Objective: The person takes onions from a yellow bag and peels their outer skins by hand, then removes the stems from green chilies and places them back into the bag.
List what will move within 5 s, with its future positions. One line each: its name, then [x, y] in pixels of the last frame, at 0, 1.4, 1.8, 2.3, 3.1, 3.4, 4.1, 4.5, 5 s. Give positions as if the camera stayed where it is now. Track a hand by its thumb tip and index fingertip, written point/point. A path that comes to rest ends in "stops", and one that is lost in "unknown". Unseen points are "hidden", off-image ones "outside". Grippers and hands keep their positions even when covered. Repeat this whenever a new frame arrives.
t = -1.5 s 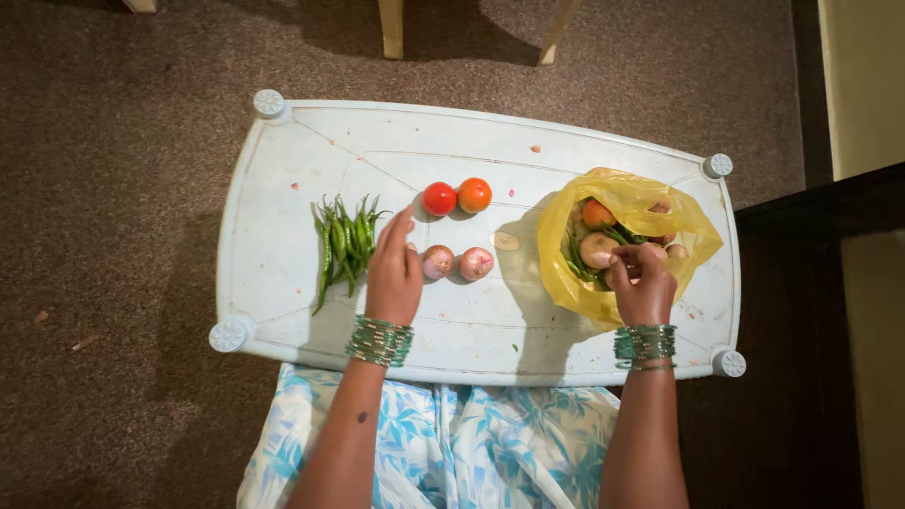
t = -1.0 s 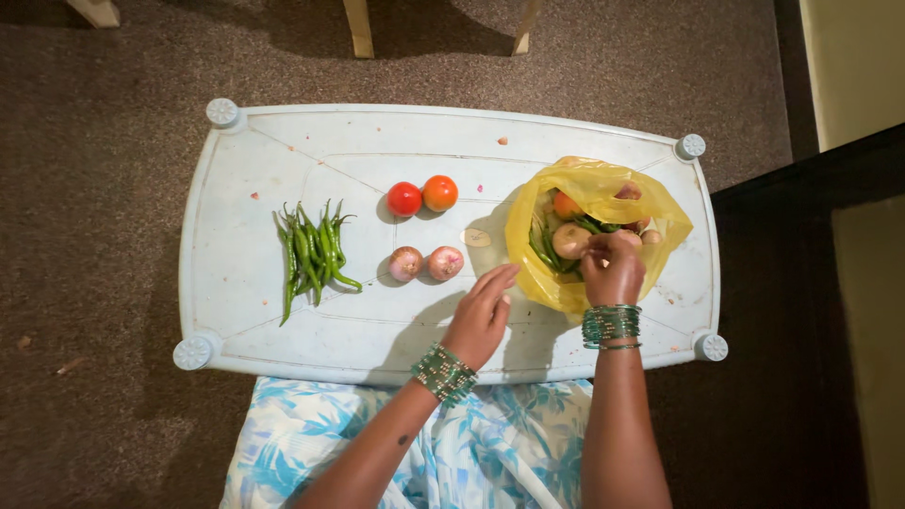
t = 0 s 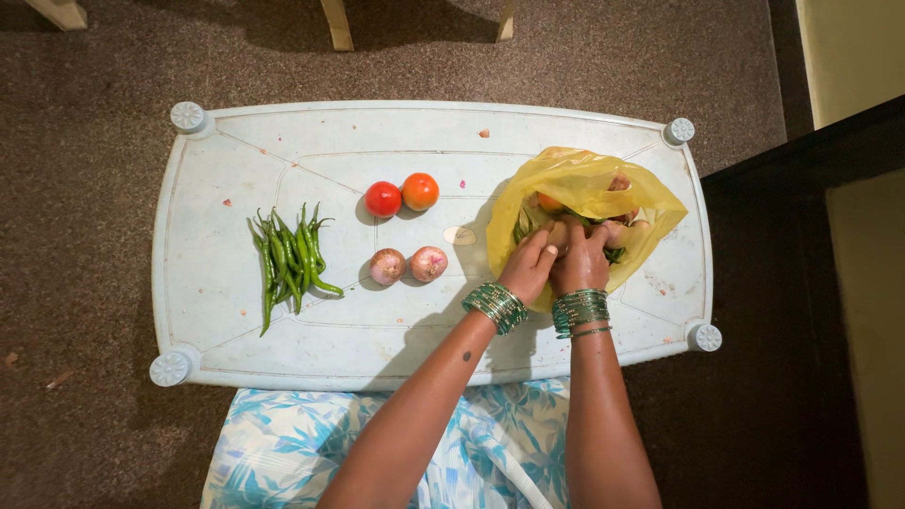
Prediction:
pale pink onion: [560, 235] [430, 275] [441, 291] [438, 290] [426, 276] [440, 286] [433, 288] stops
left hand: [553, 246]/[550, 222] [430, 281]/[427, 251] [443, 303]/[439, 269] [437, 295]/[437, 267] [423, 282]/[423, 253] [444, 300]/[439, 259] [440, 306]/[430, 261] stops
right hand: [549, 250]/[567, 214] [426, 306]/[442, 253] [427, 310]/[446, 254] [426, 306]/[444, 255] [424, 313]/[446, 262] [427, 310]/[451, 253] [432, 318]/[430, 270] [427, 316]/[441, 265] [429, 318]/[433, 271]

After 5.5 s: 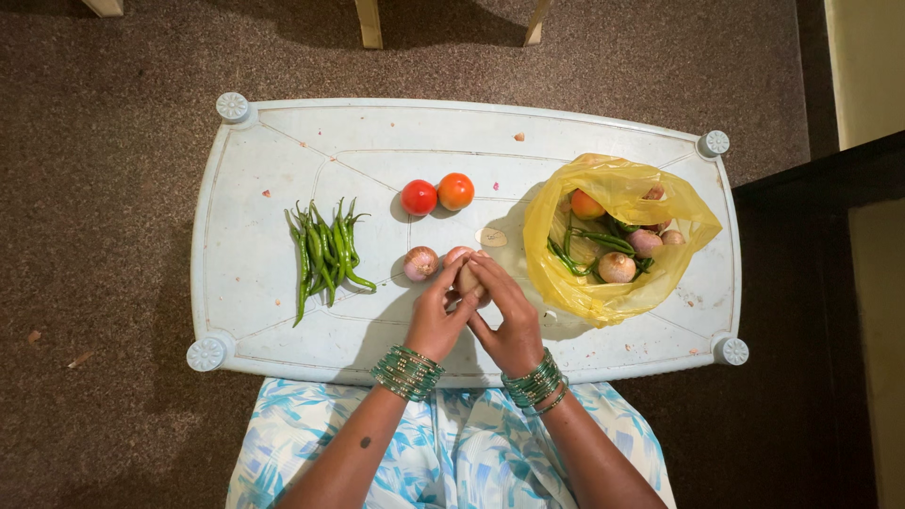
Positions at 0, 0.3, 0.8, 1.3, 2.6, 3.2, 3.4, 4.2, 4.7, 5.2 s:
pale pink onion: [470, 280] [469, 278] [468, 276] [471, 278] [474, 282] [476, 280] [477, 278] [485, 312] [499, 323] [488, 320]
left hand: [478, 293]/[466, 255] [479, 292]/[466, 253] [475, 284]/[465, 249] [485, 293]/[469, 253] [487, 297]/[471, 257] [495, 300]/[472, 255] [494, 294]/[473, 251] [476, 289]/[492, 294] [494, 305]/[494, 313] [493, 309]/[481, 303]
right hand: [466, 310]/[473, 262] [467, 307]/[481, 258] [469, 309]/[475, 259] [470, 307]/[481, 256] [469, 311]/[478, 259] [468, 307]/[483, 255] [471, 305]/[484, 250] [495, 316]/[484, 280] [517, 297]/[490, 292] [511, 292]/[485, 294]

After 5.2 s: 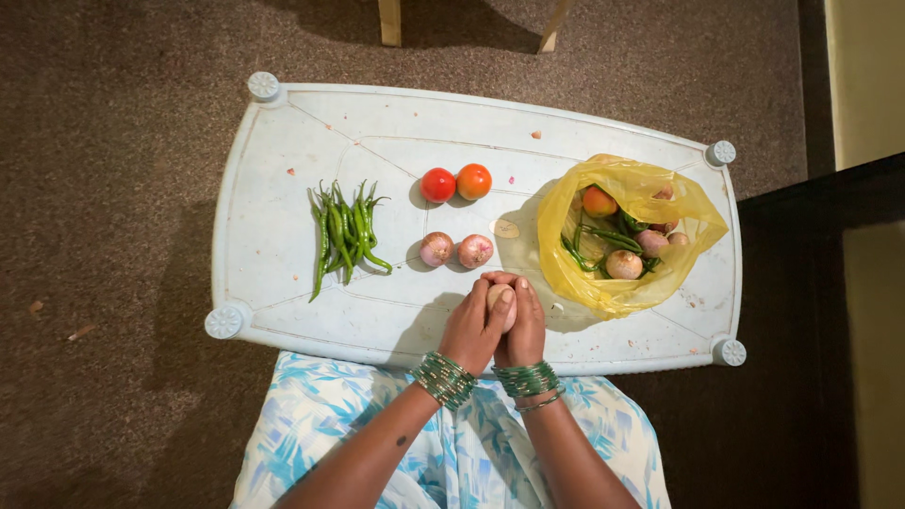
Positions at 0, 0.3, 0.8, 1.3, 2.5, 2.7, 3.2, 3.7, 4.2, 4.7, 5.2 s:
pale pink onion: [501, 305] [487, 299] [487, 292] [482, 293] [488, 288] [494, 300] [495, 296] [501, 287] [509, 289] [509, 289] [503, 280]
left hand: [507, 294]/[494, 290] [487, 280]/[487, 279] [487, 282]/[486, 272] [471, 282]/[480, 266] [475, 284]/[483, 268] [493, 293]/[500, 284] [500, 297]/[500, 277] [509, 302]/[492, 264] [514, 315]/[501, 264] [515, 307]/[505, 264] [513, 304]/[499, 252]
right hand: [524, 279]/[499, 281] [507, 286]/[488, 273] [506, 287]/[487, 268] [496, 297]/[489, 268] [494, 285]/[493, 263] [506, 283]/[493, 281] [519, 278]/[499, 275] [520, 274]/[503, 256] [537, 273]/[508, 257] stops

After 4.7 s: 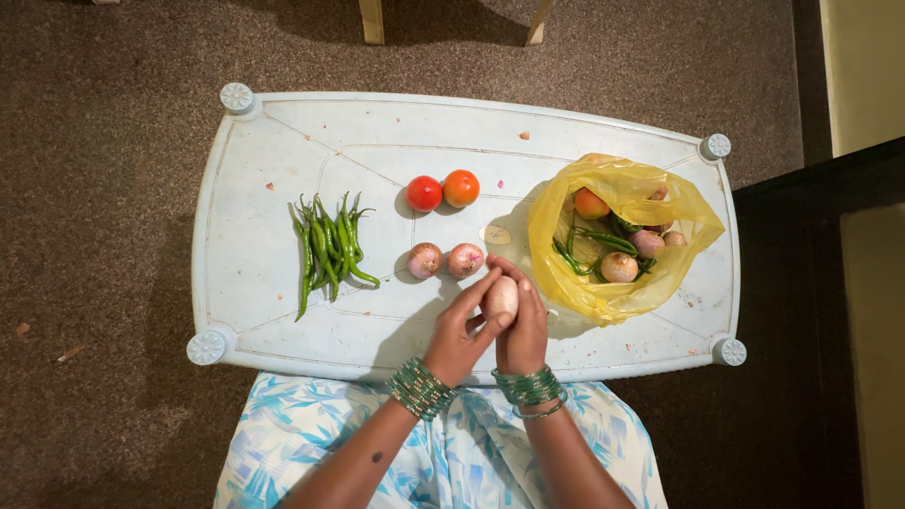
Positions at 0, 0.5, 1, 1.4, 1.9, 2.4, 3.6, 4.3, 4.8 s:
pale pink onion: [499, 298] [493, 289] [482, 284] [475, 278] [486, 285] [488, 286] [476, 287] [481, 286] [485, 305]
left hand: [506, 317]/[494, 272] [503, 315]/[487, 262] [491, 297]/[476, 255] [486, 300]/[471, 255] [495, 305]/[483, 259] [495, 301]/[481, 257] [496, 303]/[475, 258] [491, 300]/[472, 256] [462, 289]/[479, 267]
right hand: [527, 280]/[497, 260] [520, 282]/[494, 259] [505, 287]/[493, 262] [472, 308]/[493, 257] [468, 307]/[495, 257] [469, 302]/[489, 260] [472, 309]/[484, 265] [470, 307]/[487, 262] [479, 306]/[479, 278]

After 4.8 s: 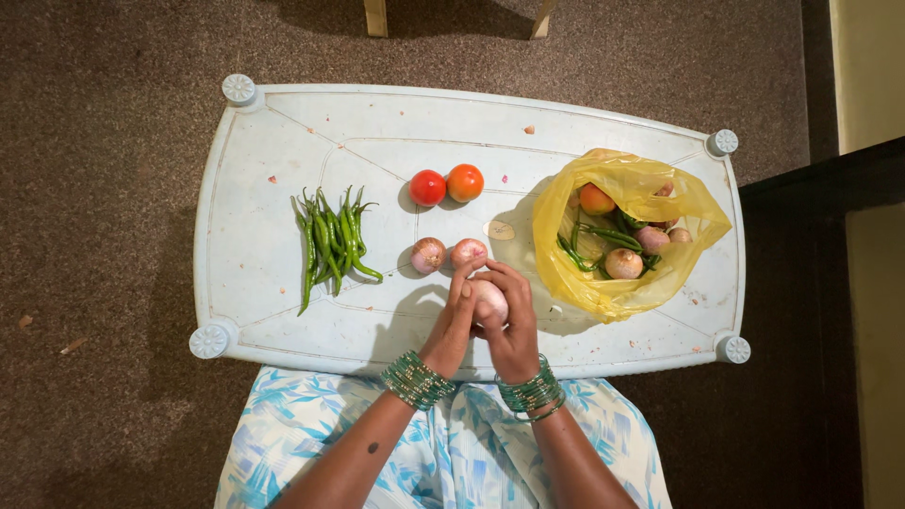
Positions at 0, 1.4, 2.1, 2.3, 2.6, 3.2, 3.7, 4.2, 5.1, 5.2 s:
pale pink onion: [486, 303] [477, 295] [460, 289] [457, 283] [463, 277] [472, 278] [475, 279] [479, 282] stops
left hand: [464, 286]/[481, 263] [448, 275]/[474, 282] [447, 270]/[466, 260] [440, 269]/[465, 251] [462, 272]/[468, 246] [483, 284]/[474, 247] [489, 291]/[477, 253] [495, 296]/[479, 253] stops
right hand: [481, 303]/[481, 274] [485, 293]/[476, 269] [472, 309]/[464, 275] [468, 305]/[468, 272] [476, 304]/[476, 265] [468, 308]/[489, 261] [466, 306]/[490, 258] [461, 307]/[492, 256] [461, 306]/[498, 261] [462, 306]/[510, 255]

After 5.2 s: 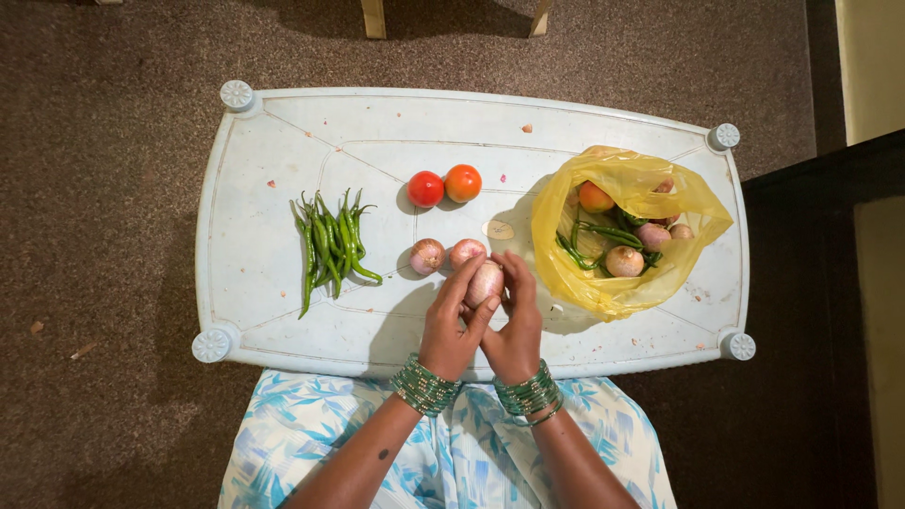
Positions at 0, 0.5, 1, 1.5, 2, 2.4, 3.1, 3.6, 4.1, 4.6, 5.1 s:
pale pink onion: [485, 284] [482, 288] [478, 294] [473, 296] [469, 302] [470, 318] [490, 323] [494, 326] [476, 312] [457, 307] [478, 315]
left hand: [493, 298]/[478, 256] [490, 303]/[478, 257] [485, 315]/[469, 253] [483, 297]/[478, 269] [461, 281]/[465, 277] [448, 279]/[475, 278] [514, 338]/[480, 284] [519, 339]/[497, 294] [482, 306]/[484, 295] [439, 281]/[463, 280] [478, 298]/[488, 288]
right hand: [461, 306]/[509, 255] [461, 310]/[496, 255] [449, 322]/[499, 256] [461, 313]/[490, 256] [457, 326]/[478, 263] [457, 333]/[463, 285] [488, 304]/[494, 291] [506, 296]/[527, 252] [503, 295]/[478, 271] [451, 323]/[459, 275] [496, 296]/[472, 274]

